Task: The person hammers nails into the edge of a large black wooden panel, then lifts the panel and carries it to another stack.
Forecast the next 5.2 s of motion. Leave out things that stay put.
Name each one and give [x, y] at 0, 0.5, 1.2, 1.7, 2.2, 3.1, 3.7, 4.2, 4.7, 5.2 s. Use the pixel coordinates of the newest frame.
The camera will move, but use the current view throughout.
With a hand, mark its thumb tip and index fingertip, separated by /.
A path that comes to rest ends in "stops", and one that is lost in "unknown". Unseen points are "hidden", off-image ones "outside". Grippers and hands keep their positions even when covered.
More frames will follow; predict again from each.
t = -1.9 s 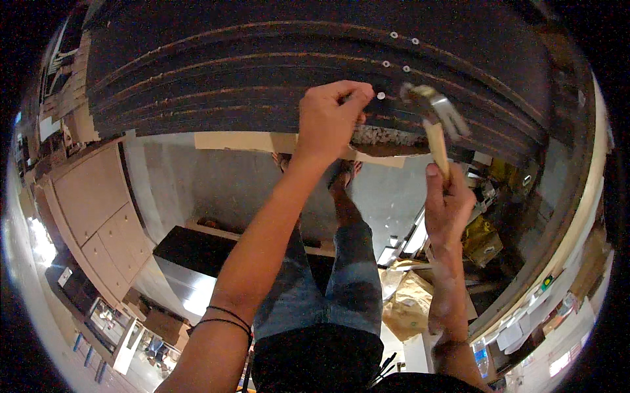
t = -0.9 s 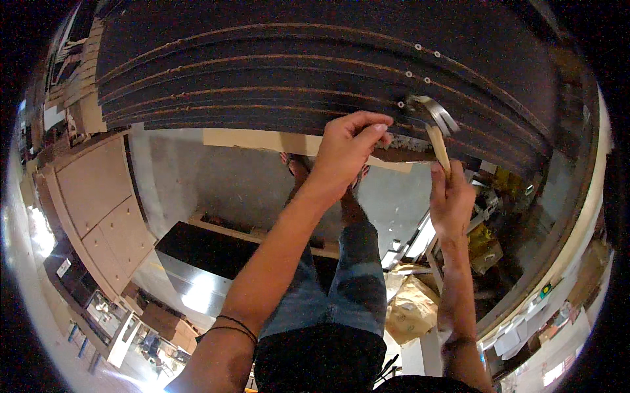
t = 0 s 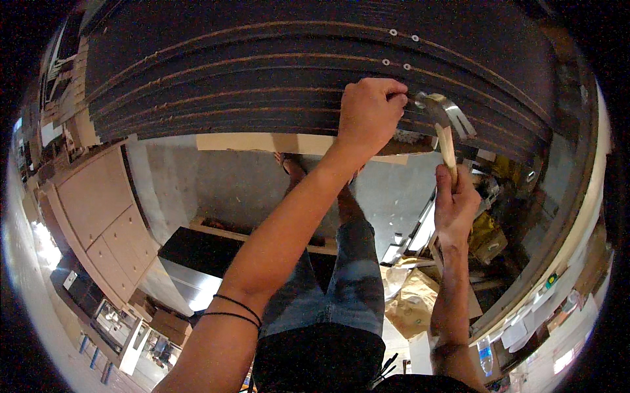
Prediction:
claw hammer with wooden handle: [445, 134] [435, 130] [452, 136] [426, 152] [428, 142] [426, 142] [419, 145] [443, 160] [441, 159] [437, 162]
small white-headed nail: [387, 102] [402, 92] stops
small white-headed nail: hidden hidden [339, 130] [360, 136] [366, 129] [378, 117] stops
small white-headed nail: hidden hidden hidden hidden hidden [337, 132] [364, 124] [385, 119] [390, 120] [395, 122]
left hand: [404, 96]/[401, 92] [352, 129]/[361, 127] [348, 140]/[354, 147] [359, 134]/[367, 130] [374, 114]/[375, 112] [329, 140]/[340, 135] [365, 134]/[368, 134] [386, 120]/[389, 114] [395, 119]/[394, 114] [357, 125]/[365, 116]
right hand: [442, 169]/[444, 178] [436, 167]/[438, 161] [438, 163]/[441, 166] [418, 183]/[421, 196] [421, 172]/[424, 185] [415, 177]/[419, 178] [416, 181]/[421, 185] [433, 192]/[433, 198] [432, 192]/[433, 201] [434, 191]/[436, 191]

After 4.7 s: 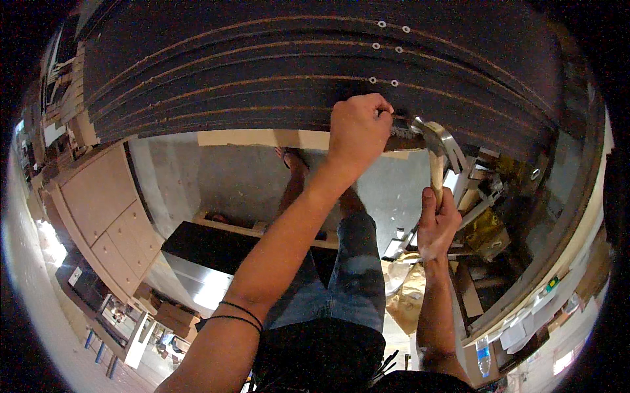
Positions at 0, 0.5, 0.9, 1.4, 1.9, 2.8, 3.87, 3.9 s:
claw hammer with wooden handle: [437, 156] [431, 160] [420, 145] [416, 146] [435, 158] [418, 147] [228, 58] [224, 57]
left hand: [388, 114]/[387, 109] [346, 121]/[356, 113] [339, 133]/[347, 131] [342, 138]/[344, 141] [380, 145]/[387, 110] [299, 120]/[304, 115] [171, 50]/[178, 52] [169, 52]/[176, 54]
right hand: [427, 190]/[428, 199] [428, 190]/[430, 189] [420, 178]/[424, 177] [417, 179]/[424, 183] [427, 185]/[432, 193] [406, 179]/[409, 190] [225, 99]/[240, 112] [222, 97]/[237, 108]

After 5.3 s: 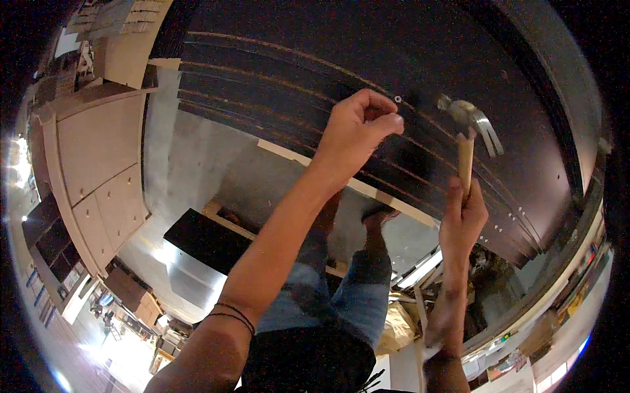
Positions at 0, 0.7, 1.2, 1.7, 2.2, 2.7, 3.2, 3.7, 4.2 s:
claw hammer with wooden handle: [466, 140] [466, 168] [480, 155] [482, 150] [447, 135] [444, 145] [433, 154] [406, 144] [431, 150]
small white-headed nail: [399, 119] [412, 114] [421, 110] stops
small white-headed nail: hidden hidden hidden [357, 150] [366, 135] [375, 119] [379, 120] [383, 120] [387, 121]
left hand: [400, 117]/[396, 113] [417, 107]/[412, 102] [390, 97]/[390, 94] [358, 139]/[365, 132] [369, 137]/[373, 135] [377, 120]/[379, 114] [386, 114]/[386, 111] [336, 142]/[346, 136] [353, 145]/[361, 142]
right hand: [454, 180]/[456, 190] [452, 201]/[450, 212] [465, 195]/[463, 204] [460, 183]/[460, 185] [445, 177]/[452, 185] [439, 183]/[442, 194] [429, 191]/[433, 200] [420, 184]/[428, 186] [417, 182]/[429, 192]

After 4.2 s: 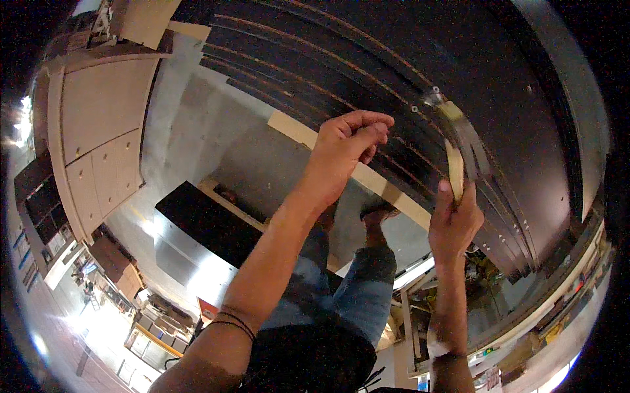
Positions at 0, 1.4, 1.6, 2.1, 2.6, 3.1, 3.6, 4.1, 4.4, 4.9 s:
claw hammer with wooden handle: [454, 146] [463, 181] [463, 177] [486, 177] [465, 153] [444, 169] [441, 170] [422, 162] [419, 162] [423, 206]
small white-headed nail: hidden hidden hidden hidden hidden [394, 136] hidden hidden hidden [409, 133]
left hand: [382, 127]/[388, 127] [427, 116]/[428, 116] [430, 113]/[429, 111] [385, 128]/[395, 124] [384, 140]/[387, 145] [391, 133]/[397, 131] [400, 127]/[399, 125] [347, 125]/[356, 120] [338, 133]/[347, 127] [365, 163]/[371, 174]
right hand: [437, 176]/[446, 188] [451, 211]/[451, 222] [453, 208]/[453, 219] [466, 198]/[467, 197] [458, 191]/[458, 194] [437, 201]/[442, 210] [434, 204]/[439, 213] [426, 194]/[434, 196] [426, 194]/[437, 200] [421, 231]/[429, 232]

